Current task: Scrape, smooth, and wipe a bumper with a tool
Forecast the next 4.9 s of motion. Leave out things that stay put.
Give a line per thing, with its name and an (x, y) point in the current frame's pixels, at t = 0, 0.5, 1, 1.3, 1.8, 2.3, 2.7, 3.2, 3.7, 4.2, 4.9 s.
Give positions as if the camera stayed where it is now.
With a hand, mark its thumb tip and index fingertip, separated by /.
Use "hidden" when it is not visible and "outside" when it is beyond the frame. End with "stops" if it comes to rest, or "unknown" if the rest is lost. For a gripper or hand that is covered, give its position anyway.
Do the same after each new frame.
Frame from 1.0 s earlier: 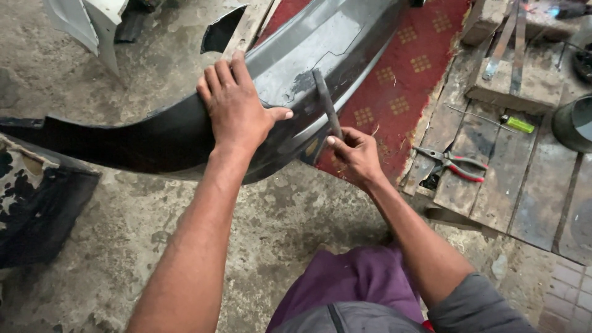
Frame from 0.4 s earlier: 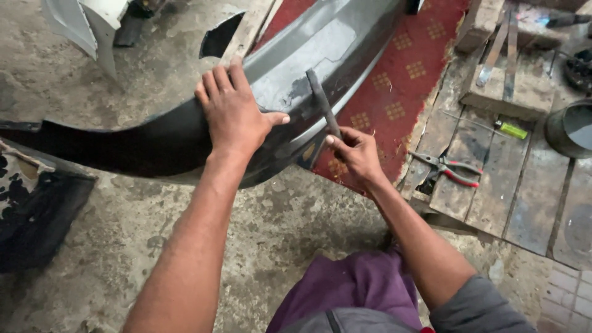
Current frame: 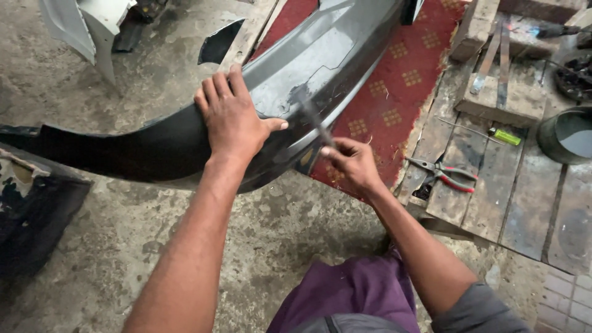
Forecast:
dark flat metal file: (316, 121) (321, 116) (313, 123) (328, 113) (479, 74) (511, 65) (526, 63) stops
gray car bumper: (301, 74) (302, 76) (303, 76) (305, 71) (334, 53) (346, 53) (336, 58) (328, 62) (325, 56) (322, 52) (320, 54)
left hand: (283, 133)/(234, 68) (290, 123)/(237, 69) (290, 122)/(237, 70) (284, 129)/(239, 69) (300, 108)/(250, 65) (306, 109)/(241, 72) (289, 134)/(241, 69) (277, 128)/(242, 67) (283, 124)/(245, 67) stops
right hand: (323, 152)/(326, 145) (327, 149)/(325, 144) (324, 152)/(325, 150) (338, 143)/(341, 136) (487, 99)/(489, 93) (518, 100)/(517, 99) (477, 66)/(482, 53) (308, 152)/(293, 113) (316, 140)/(309, 94) (326, 142)/(313, 87) (340, 130)/(317, 85)

